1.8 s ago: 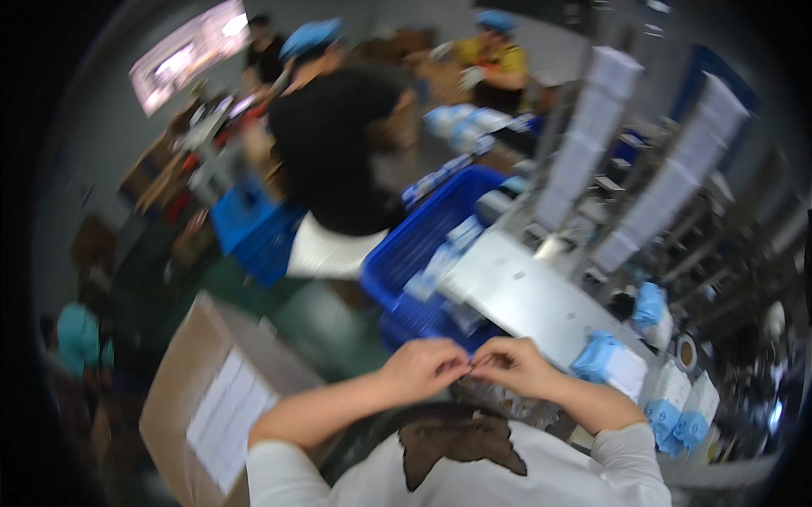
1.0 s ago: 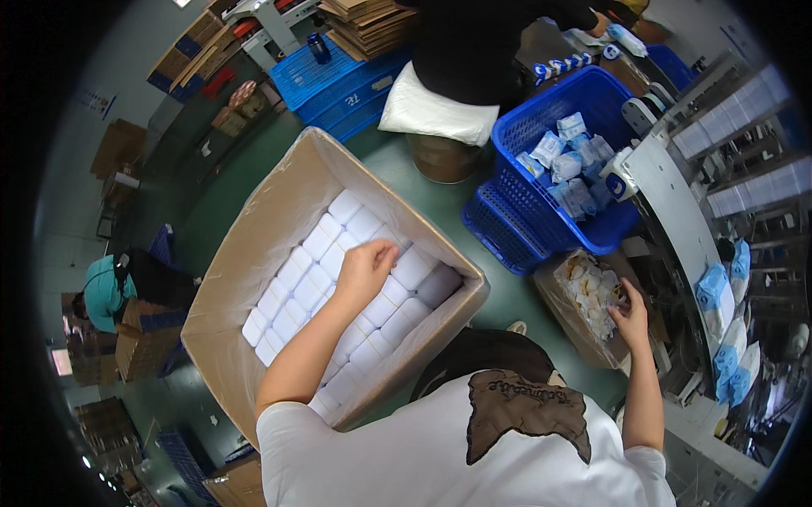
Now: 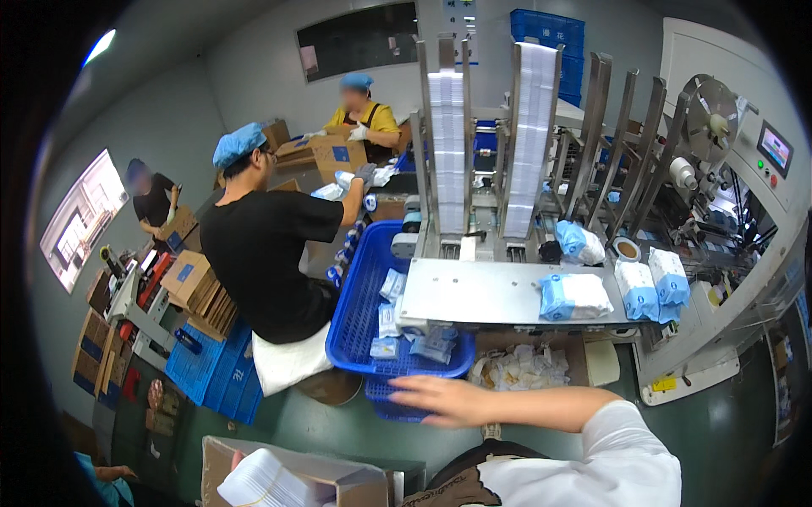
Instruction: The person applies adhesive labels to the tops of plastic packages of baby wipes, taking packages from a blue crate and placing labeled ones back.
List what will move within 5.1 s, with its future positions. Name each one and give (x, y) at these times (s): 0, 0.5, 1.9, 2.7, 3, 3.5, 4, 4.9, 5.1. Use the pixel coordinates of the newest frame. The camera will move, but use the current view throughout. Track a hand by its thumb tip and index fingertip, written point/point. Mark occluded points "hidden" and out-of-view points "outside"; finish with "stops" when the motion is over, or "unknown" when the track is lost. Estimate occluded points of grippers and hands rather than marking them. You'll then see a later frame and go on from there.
stack of white plastic lids: (264, 482) (451, 287) (433, 47) (433, 47) hidden hidden hidden hidden hidden
blue and white baby wipes pack: (397, 320) (397, 320) (397, 320) (397, 320) (397, 320) (397, 320) (400, 324) (357, 249) (413, 255)
left hand: outside/(243, 454) (421, 317)/(412, 318) (440, 308)/(436, 303) (489, 345)/(491, 337) (449, 340)/(448, 334) (353, 341)/(349, 340) (396, 347)/(395, 342) (356, 289)/(352, 293) (435, 325)/(430, 321)
right hand: (425, 424)/(395, 397) (470, 313)/(432, 258) (434, 70)/(420, 24) (542, 368)/(556, 363) (537, 316)/(522, 302) (429, 321)/(420, 293) (408, 325)/(416, 304) (398, 287)/(404, 260) (420, 273)/(426, 231)

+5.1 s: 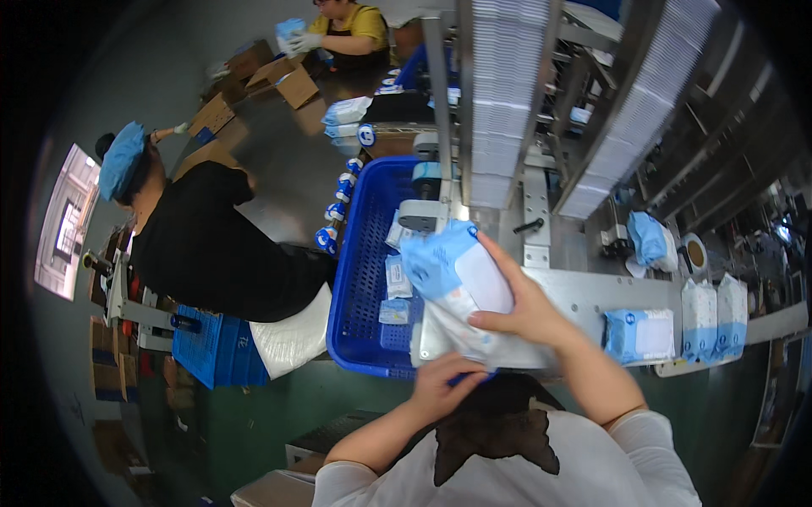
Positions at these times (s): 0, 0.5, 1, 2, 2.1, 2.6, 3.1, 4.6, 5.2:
blue and white baby wipes pack: (459, 281) (536, 333) (528, 339) (526, 338) (525, 336) (540, 335) (585, 349) (552, 331) (564, 332)
blue and white baby wipes pack: (638, 336) (638, 336) (638, 336) (638, 336) (638, 336) (636, 336) (639, 335) (656, 331) (653, 336)
left hand: (483, 377)/(477, 373) (525, 362)/(521, 282) (502, 375)/(492, 303) (503, 369)/(490, 303) (501, 369)/(490, 304) (516, 373)/(520, 324) (575, 347)/(565, 330) (531, 365)/(546, 341) (552, 369)/(554, 345)
right hand: (471, 323)/(480, 236) (540, 339)/(541, 291) (538, 368)/(523, 343) (544, 344)/(532, 324) (542, 366)/(531, 344) (643, 350)/(649, 319) (643, 358)/(641, 333) (660, 340)/(660, 313) (696, 249)/(692, 241)

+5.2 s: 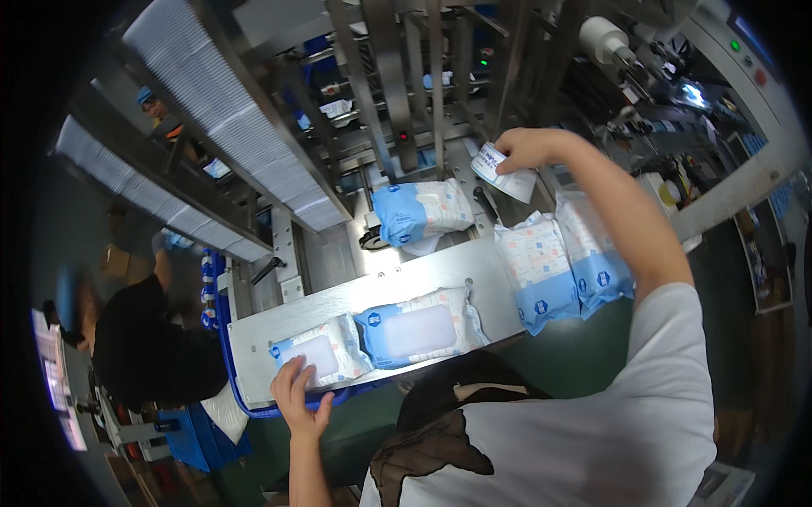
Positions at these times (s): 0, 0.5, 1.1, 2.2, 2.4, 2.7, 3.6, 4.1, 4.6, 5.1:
blue and white baby wipes pack: (321, 354) (296, 357) (296, 357) (296, 357) (296, 357) (296, 357) (304, 362) (305, 360) (307, 359) (309, 355)
roll of baby wipes labels: (504, 171) (362, 390) (321, 423) (279, 446) (266, 450) (271, 435) (287, 420) (288, 420) (292, 418) (297, 423)
baby wipes adhesive label: hidden (345, 397) (327, 399) (254, 408) (254, 406) (274, 398) (324, 350) (323, 352) (321, 352) (314, 353)
baby wipes adhesive label: hidden hidden (326, 421) (275, 446) (262, 448) (269, 426) hidden hidden hidden hidden
left hand: (327, 389)/(309, 370) (339, 440)/(331, 335) (336, 446)/(348, 410) (293, 468)/(283, 413) (276, 466)/(275, 409) (273, 402)/(287, 405) (297, 389)/(292, 349) (296, 389)/(292, 350) (296, 391)/(292, 351) (307, 399)/(310, 361)
right hand: (500, 181)/(499, 172) (372, 368)/(363, 361) (358, 364)/(336, 342) (289, 428)/(275, 418) (265, 421)/(264, 373) (298, 390)/(308, 384) (343, 345)/(352, 342) (343, 345)/(353, 344) (342, 346)/(350, 346) (343, 348)/(358, 336)

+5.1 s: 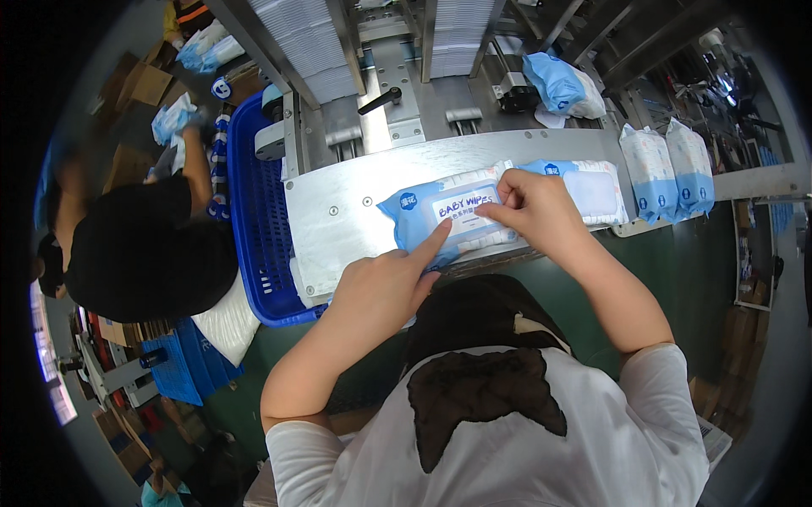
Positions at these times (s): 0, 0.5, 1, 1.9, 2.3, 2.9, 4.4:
roll of baby wipes labels: (406, 321) (440, 313) (488, 300) (593, 281) (567, 294) (569, 305) (513, 285)
baby wipes adhesive label: hidden hidden (478, 296) (581, 280) (557, 285) (585, 259) (572, 198)
left hand: (428, 281)/(444, 224) (413, 288)/(415, 231) (492, 291)/(491, 230) (592, 297)/(603, 214) (579, 288)/(603, 264) (592, 290)/(592, 268) (550, 245)/(538, 213)
right hand: (487, 209)/(506, 196) (514, 251)/(519, 164) (524, 312)/(498, 208) (612, 296)/(627, 263) (656, 229)/(653, 226) (644, 232)/(600, 209) (595, 192)/(599, 196)

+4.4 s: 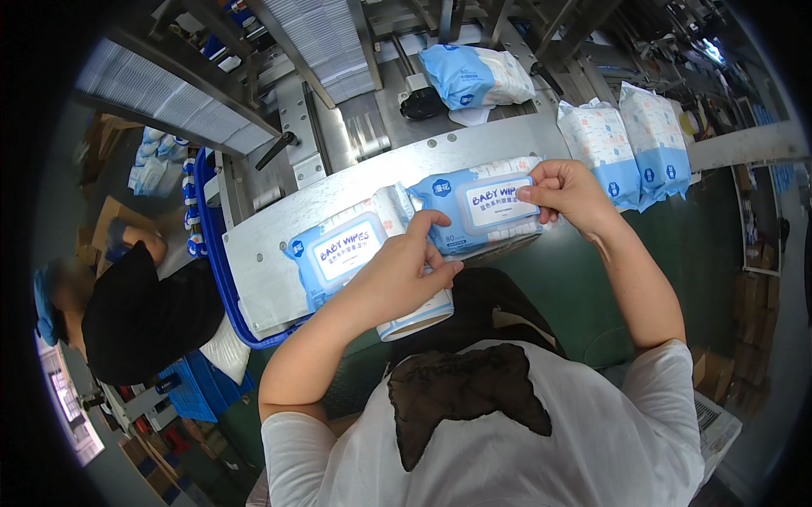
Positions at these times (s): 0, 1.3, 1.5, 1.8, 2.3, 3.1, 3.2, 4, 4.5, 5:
blue and white baby wipes pack: (348, 247) (348, 247) (348, 247) (348, 247) (360, 238) (243, 276) (239, 270) (150, 186) hidden hidden
blue and white baby wipes pack: (480, 207) (484, 203) (485, 202) (476, 202) (458, 209) (209, 257) (204, 251) (177, 171) (185, 156) hidden
roll of baby wipes labels: (416, 314) hidden hidden (383, 365) (339, 330) (274, 345) (267, 340) (250, 298) (297, 336) (312, 341)
baby wipes adhesive label: (500, 202) (493, 200) (493, 198) (480, 201) hidden hidden hidden hidden hidden hidden
blue and white baby wipes pack: hidden hidden hidden hidden hidden hidden hidden (259, 242) (259, 242) (279, 227)
left hand: (455, 267)/(445, 231) (464, 291)/(453, 215) (457, 295)/(440, 223) (405, 340)/(397, 299) (351, 287)/(313, 217) (248, 312)/(217, 304) (238, 304)/(210, 301) (239, 282)/(232, 271) (290, 324)/(280, 315) (315, 336)/(308, 324)
right hand: (519, 193)/(527, 196) (509, 217)/(529, 155) (524, 240)/(525, 165) (510, 233)/(478, 162) (502, 240)/(472, 167) (206, 262)/(219, 240) (199, 252)/(211, 237) (174, 150)/(192, 136) (206, 156)/(209, 161) (299, 241)/(308, 212)

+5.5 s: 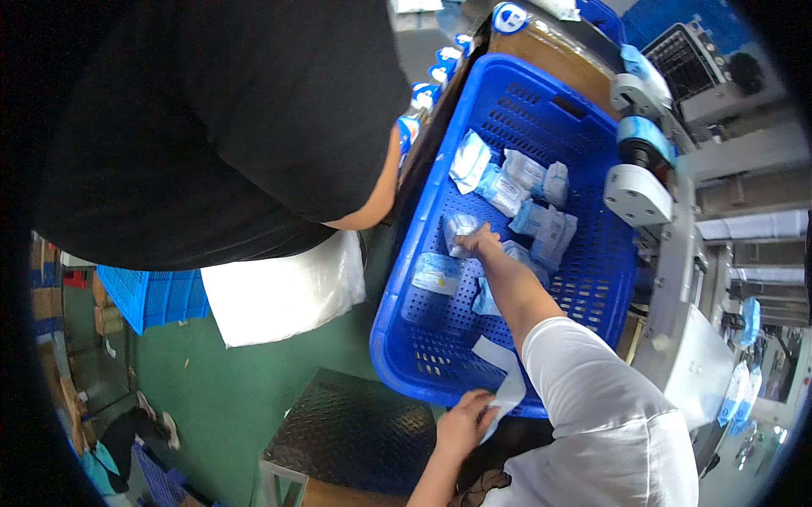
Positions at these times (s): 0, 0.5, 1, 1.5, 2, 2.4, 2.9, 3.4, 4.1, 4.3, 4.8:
roll of baby wipes labels: (488, 418) (484, 422) (485, 420) (489, 421) (487, 421) (482, 410) (489, 420) (442, 331) (488, 346) (501, 355) (668, 479)
blue and white baby wipes pack: (461, 233) (461, 261) (461, 261) (461, 261) (461, 261) (461, 261) (461, 261) (461, 261) (461, 261) (461, 261) hidden
blue and white baby wipes pack: (525, 261) (525, 266) (517, 265) (516, 263) (514, 273) (541, 282) (699, 368) (710, 387) (705, 379) (704, 372) (713, 369)
blue and white baby wipes pack: (486, 299) (486, 299) (494, 307) (496, 316) (496, 316) (496, 316) (496, 316) (502, 312) (522, 305) (550, 289) (731, 413)
left hand: (497, 410)/(491, 400) (496, 411)/(489, 399) (495, 412)/(490, 401) (499, 411)/(493, 401) (498, 411)/(491, 400) (493, 402)/(487, 392) (498, 388)/(497, 364) (480, 325)/(471, 313) (507, 315)/(501, 319) (519, 312)/(511, 320) (690, 446)/(675, 454)
right hand: (451, 243)/(485, 225) (488, 292)/(503, 266) (489, 319)/(493, 278) (530, 281)/(534, 262) (519, 267)/(515, 270) (616, 304)/(614, 292) (701, 402)/(704, 387) (717, 415)/(727, 398) (704, 405)/(718, 391) (702, 399)/(715, 384) (699, 397)/(729, 367)

